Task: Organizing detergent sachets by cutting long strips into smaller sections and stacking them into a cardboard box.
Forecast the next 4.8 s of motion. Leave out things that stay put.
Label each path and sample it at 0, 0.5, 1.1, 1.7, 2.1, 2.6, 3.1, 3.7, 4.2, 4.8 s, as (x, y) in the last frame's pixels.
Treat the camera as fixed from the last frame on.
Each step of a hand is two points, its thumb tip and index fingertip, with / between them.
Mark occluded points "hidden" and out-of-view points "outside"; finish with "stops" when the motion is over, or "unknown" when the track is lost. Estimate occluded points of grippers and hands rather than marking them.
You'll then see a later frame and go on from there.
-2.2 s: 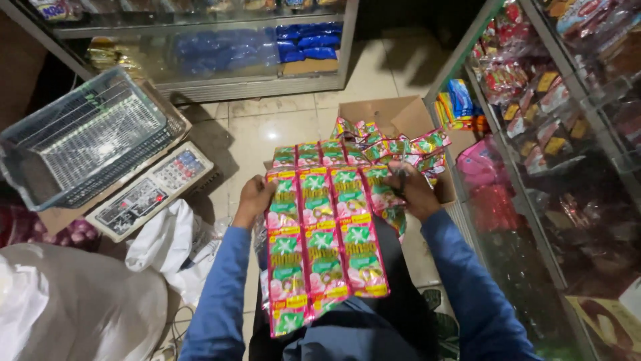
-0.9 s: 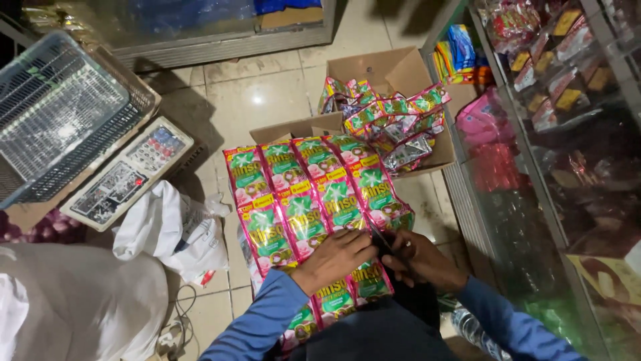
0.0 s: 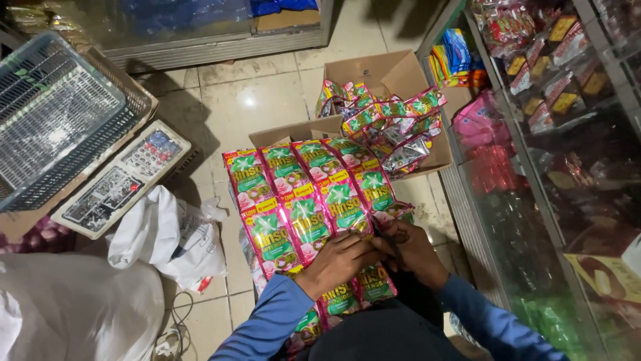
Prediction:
black-handled scissors: (385, 241) (384, 238) (381, 230) (383, 225) (380, 220) (379, 214) (378, 212) (377, 210) (371, 202) (371, 201)
left hand: (383, 255)/(379, 255) (383, 257)/(382, 257) (381, 260)/(384, 258) (372, 258)/(380, 258) stops
right hand: (374, 240)/(385, 240) (370, 235)/(381, 237) (370, 229)/(377, 228) (365, 224)/(383, 229) (360, 217)/(380, 222) (361, 213)/(383, 215) (361, 212)/(380, 213) (357, 209)/(378, 214) (350, 199)/(372, 203) (355, 202)/(377, 199)

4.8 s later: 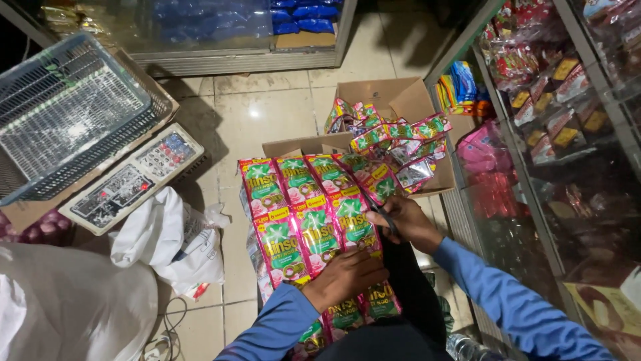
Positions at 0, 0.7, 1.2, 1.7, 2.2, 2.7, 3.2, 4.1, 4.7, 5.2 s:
wide sheet of pink and green Rinso sachets: (319, 241) (321, 241) (325, 245) (328, 252) (342, 264) (349, 252) (344, 245) (341, 243) stops
black-handled scissors: (383, 214) (382, 211) (400, 163) (408, 159) (448, 259) (441, 300) (423, 297) (420, 294) stops
left hand: (378, 272)/(386, 273) (381, 273)/(389, 273) (265, 181)/(249, 184) (272, 186)/(265, 188) (309, 320)/(289, 310) (413, 300)/(408, 281) (410, 285)/(404, 287) (413, 282)/(405, 285) stops
right hand: (367, 213)/(388, 211) (361, 207)/(391, 220) (390, 162)/(386, 147) (389, 173)/(389, 151) (432, 267)/(429, 264) (442, 334)/(436, 297) (419, 313)/(421, 292) (411, 308)/(415, 291) (412, 305)/(417, 290) (404, 295)/(412, 277)

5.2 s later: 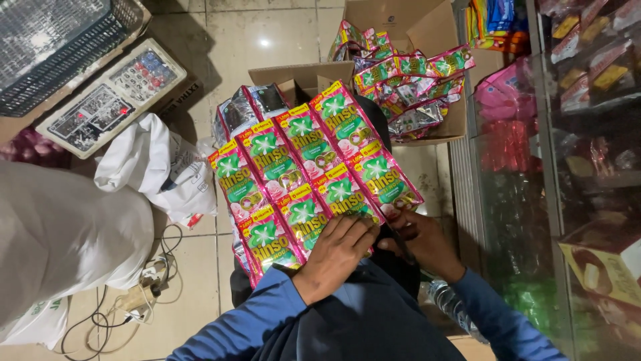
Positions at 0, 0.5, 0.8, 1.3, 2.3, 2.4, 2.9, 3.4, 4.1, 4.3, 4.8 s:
wide sheet of pink and green Rinso sachets: (306, 183) (305, 183) (303, 184) (299, 185) (296, 188) (297, 187) (292, 191) (285, 193) (309, 201) stops
black-handled scissors: (397, 239) (394, 230) (390, 224) (385, 216) (377, 204) (377, 203) (372, 196) (365, 189) (371, 184) (370, 182) (368, 178)
left hand: (379, 232)/(376, 231) (368, 238)/(375, 228) (367, 239)/(368, 224) (366, 240)/(366, 220) (364, 237)/(366, 221) (364, 237)/(366, 222) (362, 241)/(368, 229) (347, 234)/(358, 220) (315, 86)/(316, 88) stops
right hand: (378, 242)/(391, 226) (376, 235)/(388, 225) (371, 230)/(387, 224) (365, 218)/(382, 216) (357, 207)/(380, 203) (356, 208)/(376, 204) (353, 195)/(376, 192) (346, 191)/(368, 189) (356, 192)/(364, 177) (354, 185)/(363, 170) (351, 182)/(360, 168)

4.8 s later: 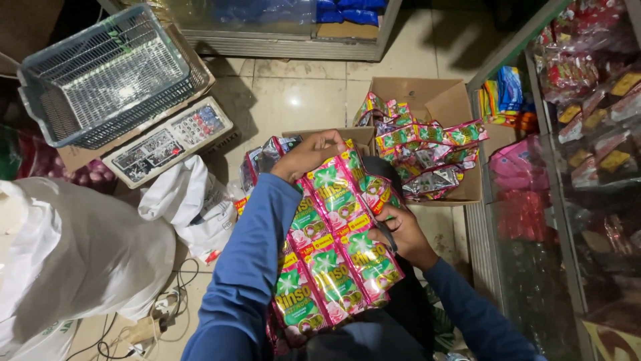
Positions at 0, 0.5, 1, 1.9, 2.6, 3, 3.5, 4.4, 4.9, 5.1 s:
black-handled scissors: (385, 231) (382, 225) (380, 224) (377, 219) (372, 210) (370, 209) (367, 206) (360, 196) (355, 191) (355, 190)
right hand: (369, 233)/(378, 221) (366, 225)/(374, 215) (364, 220)/(373, 209) (357, 213)/(367, 206) (353, 209)/(364, 201) (351, 212)/(364, 202) (349, 207)/(357, 196) (338, 197)/(352, 187) (333, 191)/(348, 184) (334, 192)/(351, 183)

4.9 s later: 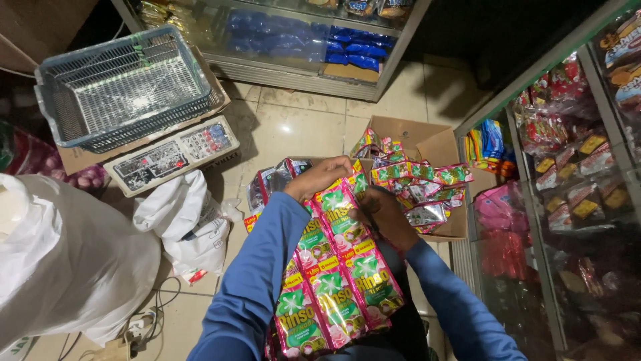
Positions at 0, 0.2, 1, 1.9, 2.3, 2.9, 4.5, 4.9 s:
wide sheet of pink and green Rinso sachets: (327, 265) (327, 265) (325, 267) (324, 266) (323, 265) (345, 273) (383, 253) (383, 253)
single strip of Rinso sachets: hidden hidden (366, 181) (363, 179) (367, 184) (414, 208) (634, 136) (522, 167)
black-handled scissors: (367, 216) (367, 214) (366, 209) (364, 203) (389, 212) (429, 232) hidden hidden
left hand: (349, 169)/(349, 174) (349, 168)/(349, 174) (348, 169)/(349, 173) (351, 170)/(354, 173) (354, 169)/(355, 173) (388, 180)/(387, 186) (489, 213)/(488, 184) (428, 169)/(432, 149)
right hand: (346, 214)/(360, 209) (348, 214)/(363, 207) (352, 210)/(364, 206) (346, 205)/(357, 197) (373, 222)/(379, 199) (416, 231)/(430, 216) unknown

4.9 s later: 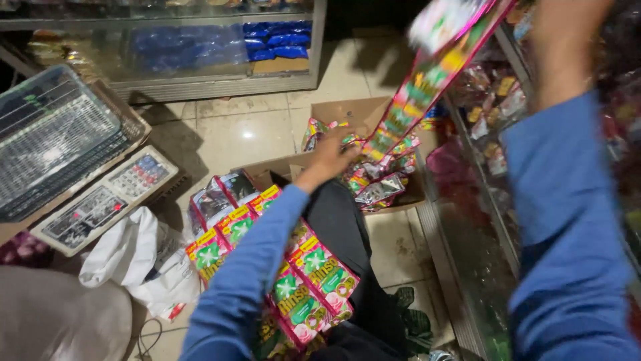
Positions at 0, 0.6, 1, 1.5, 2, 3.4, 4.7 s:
wide sheet of pink and green Rinso sachets: (285, 266) (266, 275) (269, 289) outside (257, 254) (271, 256) (331, 200)
single strip of Rinso sachets: (432, 127) (373, 168) stops
black-handled scissors: hidden (386, 165) (359, 256) (350, 227) (347, 277) (376, 292) (382, 270)
left hand: (355, 150)/(354, 129) (207, 245)/(199, 237) (208, 239)/(207, 243) (168, 83)/(161, 65) (230, 123)/(233, 121) (248, 197)/(241, 174) (263, 186)/(255, 187)

